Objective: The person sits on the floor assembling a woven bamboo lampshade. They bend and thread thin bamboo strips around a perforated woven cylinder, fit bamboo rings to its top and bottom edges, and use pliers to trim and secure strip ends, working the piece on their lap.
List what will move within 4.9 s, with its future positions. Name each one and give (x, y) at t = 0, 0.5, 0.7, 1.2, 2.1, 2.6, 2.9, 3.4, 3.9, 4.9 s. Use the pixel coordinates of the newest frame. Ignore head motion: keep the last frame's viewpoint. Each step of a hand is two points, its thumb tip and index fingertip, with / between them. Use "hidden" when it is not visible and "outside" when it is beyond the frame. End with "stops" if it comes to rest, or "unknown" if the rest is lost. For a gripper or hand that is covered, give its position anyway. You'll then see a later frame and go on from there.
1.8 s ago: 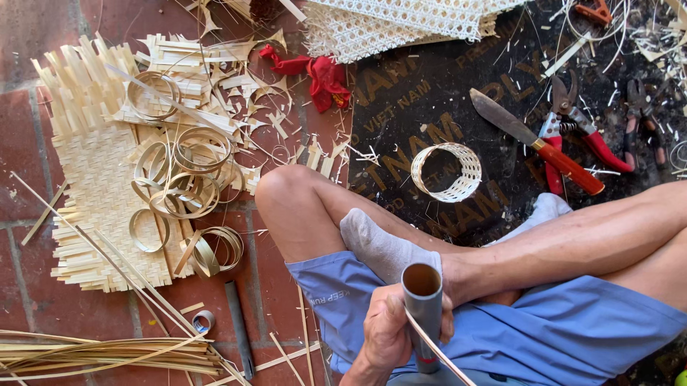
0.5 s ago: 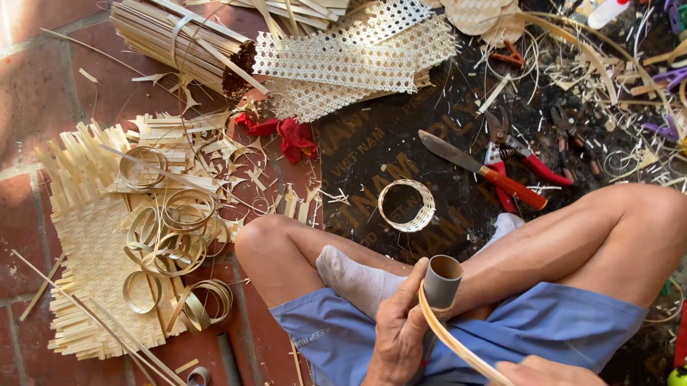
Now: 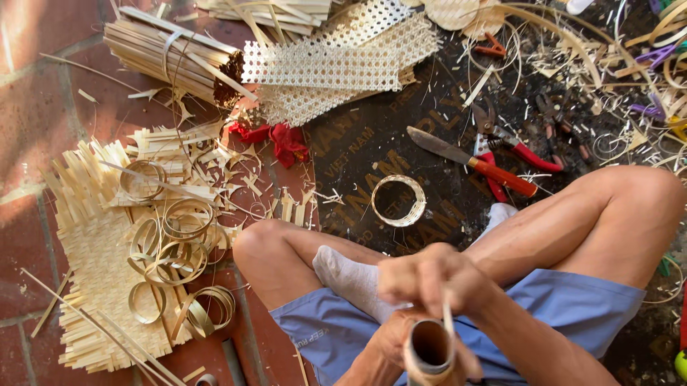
wide grey pipe with red band: (429, 352) (458, 352) (335, 294) (339, 263) (262, 353) (279, 342) (278, 352) (278, 370) stops
thin dark grey pipe: (233, 362) (233, 362) (233, 362) (233, 362) (233, 362) (233, 362) (233, 362) (233, 362) (233, 362) (290, 364)
curved bamboo strip: (448, 322) (427, 324) (381, 258) (360, 233) (248, 291) (311, 280) (290, 287) (341, 201) (374, 239) (320, 226)
left hand: (443, 345)/(466, 347) (428, 348)/(444, 325) (390, 281)/(385, 245) (361, 248)/(347, 216) (245, 334)/(223, 319) (274, 323)/(264, 308) (304, 319)/(309, 302) (323, 300)/(325, 277) outside (250, 370)/(259, 323)
right hand: (461, 310)/(444, 314) (422, 304)/(391, 308) (414, 221)/(397, 206) (376, 241)/(376, 202) (279, 361)/(255, 316) (331, 291)/(325, 281) (331, 312)/(331, 307) (365, 272)/(352, 256) (384, 242)/(362, 233) (334, 308)/(310, 299)

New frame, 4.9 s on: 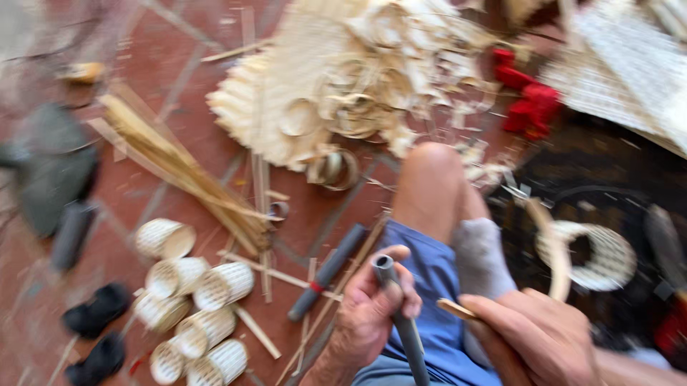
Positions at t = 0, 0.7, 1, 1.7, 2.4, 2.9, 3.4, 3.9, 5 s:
thin dark grey pipe: (401, 316) (465, 314) (462, 315) (456, 343) (455, 337) (463, 346) (453, 344) (450, 340) (446, 368)
curved bamboo strip: (556, 257) (609, 317) (604, 325) (586, 316) (661, 346) (620, 355) (625, 359) (606, 357) (590, 363)
left hand: (372, 287)/(390, 254) (486, 336)/(479, 302) (483, 336)/(475, 300) (491, 364)/(471, 356) (487, 369)/(481, 344) (488, 373)/(483, 355) (480, 368)/(471, 346) (477, 366)/(472, 347) outside
right hand: (476, 319)/(477, 297) (494, 347)/(496, 317) (487, 347)/(487, 321) (488, 384)/(491, 354) outside/(529, 377) (495, 382)/(496, 343) (503, 379)/(502, 351) (483, 378)/(488, 342) outside/(485, 368)

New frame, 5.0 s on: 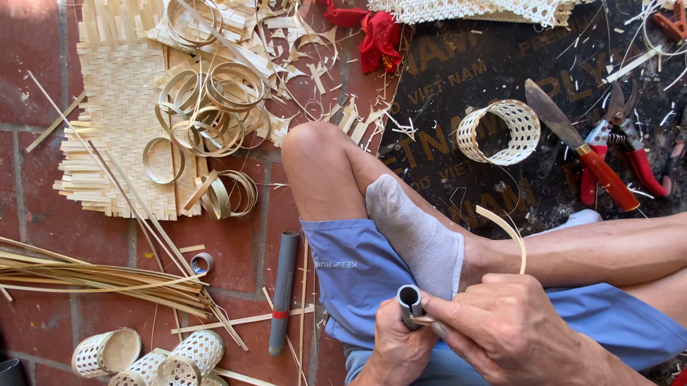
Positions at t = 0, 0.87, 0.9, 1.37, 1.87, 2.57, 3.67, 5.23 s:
thin dark grey pipe: (410, 308) (437, 353) (436, 356) (437, 343) (389, 246) (377, 238) (409, 284) (463, 327)
curved bamboo strip: (513, 236) (441, 237) (439, 239) (429, 226) (427, 239) (558, 182) (546, 177) (477, 232)
left hand: (450, 314)/(440, 312) outside outside (463, 363)/(492, 361) (419, 241)/(428, 236) (402, 226)/(390, 208) (451, 312)/(430, 299) (468, 324)/(485, 334)
right hand: (445, 330)/(427, 296) outside/(431, 350) outside/(429, 350) outside/(420, 346) (426, 350)/(438, 346) (448, 236)/(442, 220) (445, 307)/(452, 253) (462, 325)/(457, 316)

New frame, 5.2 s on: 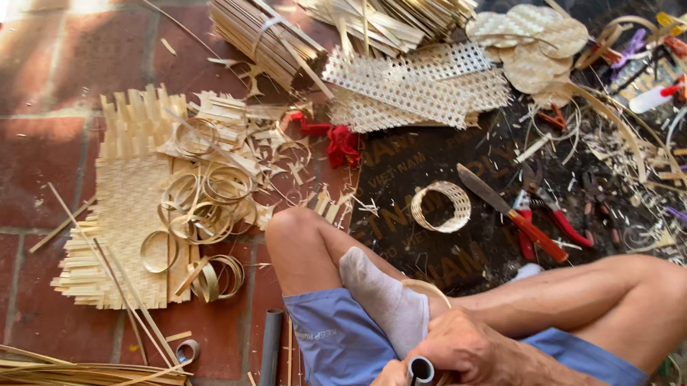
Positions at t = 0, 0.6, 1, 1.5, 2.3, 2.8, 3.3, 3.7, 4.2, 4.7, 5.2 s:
thin dark grey pipe: (420, 373) outside (247, 317) (234, 340) (232, 357) (230, 370) stops
curved bamboo strip: (432, 289) (441, 278) (358, 260) (366, 274) (346, 290) (332, 272) (328, 284) (323, 299) (320, 308) (328, 303) (324, 308)
dark-handled pliers: (598, 209) (598, 209) hidden hidden hidden (491, 245) (424, 317) (408, 362) (399, 380) (408, 349) (407, 327)
left hand: (432, 375)/outside outside (264, 310)/(246, 311) (253, 325)/(239, 315) (360, 316)/(372, 303) (381, 294)/(389, 291) (401, 318)/(395, 320) (383, 354)/(372, 361) (373, 378)/(371, 368) (394, 362)/(383, 356) (362, 370)/(362, 356)
right hand: (431, 380)/(426, 371) outside/(429, 370) (388, 378)/(370, 360) (351, 347)/(348, 335) (514, 242)/(522, 244) (472, 288)/(457, 259) (465, 341)/(455, 325) outside/(431, 380) outside (444, 380)/(432, 368) (447, 355)/(439, 348)

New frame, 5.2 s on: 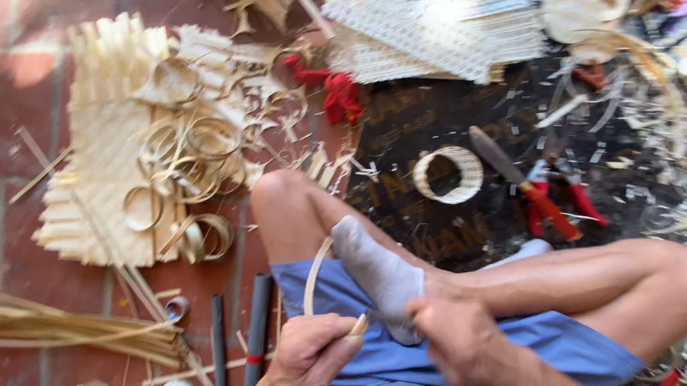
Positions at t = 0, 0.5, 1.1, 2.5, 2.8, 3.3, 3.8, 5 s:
curved bamboo strip: (312, 279) (305, 260) (392, 288) (450, 367) (449, 354) (450, 349) (486, 365) (459, 304)
dark-handled pliers: (399, 318) (635, 137) (631, 151) stops
knife with red handle: (524, 184) (524, 184) (498, 231) hidden hidden hidden (465, 332) hidden
left hand: (350, 344)/(351, 331) (322, 327)/(324, 300) (388, 305)/(395, 272) (435, 362)/(447, 333) (419, 318)/(429, 299) (416, 325)/(429, 299) (454, 331)/(464, 311) (433, 246)/(435, 226)
right hand: (439, 329)/(432, 322) (611, 153)/(638, 147) (499, 241)/(486, 224) (476, 355)/(455, 334) (464, 333)/(447, 326) (475, 356)/(448, 324) (483, 361)/(466, 328) (425, 253)/(415, 221)

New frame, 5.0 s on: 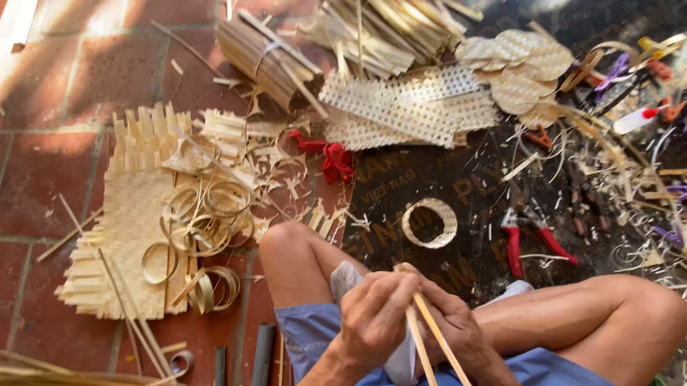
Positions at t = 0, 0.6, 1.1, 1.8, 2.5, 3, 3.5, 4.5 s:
curved bamboo strip: (435, 332) (353, 190) (353, 210) (426, 307) (520, 293) (517, 222) (483, 205) (522, 242)
thin split bamboo sliver: (421, 348) (320, 150) (347, 184) stops
knife with red handle: hidden (532, 174) (572, 204) (575, 210) stops
perforated woven bamboo cylinder: (429, 223) (429, 223) (429, 223) (429, 223) (430, 228) (430, 256) (435, 259) (435, 259)
left hand: (411, 284)/(409, 266) (349, 163)/(351, 175) (329, 180)/(333, 188) (434, 308)/(440, 314) (388, 236)/(386, 236) (398, 249)/(393, 246) (407, 253)/(401, 251) (416, 267)/(409, 254)
right hand: (414, 296)/(405, 268) (511, 169)/(520, 143) (530, 178)/(543, 152) (528, 360)/(505, 341) (623, 340)/(602, 336) (497, 269)/(497, 261) (441, 249)/(442, 244) (537, 284)/(536, 280)

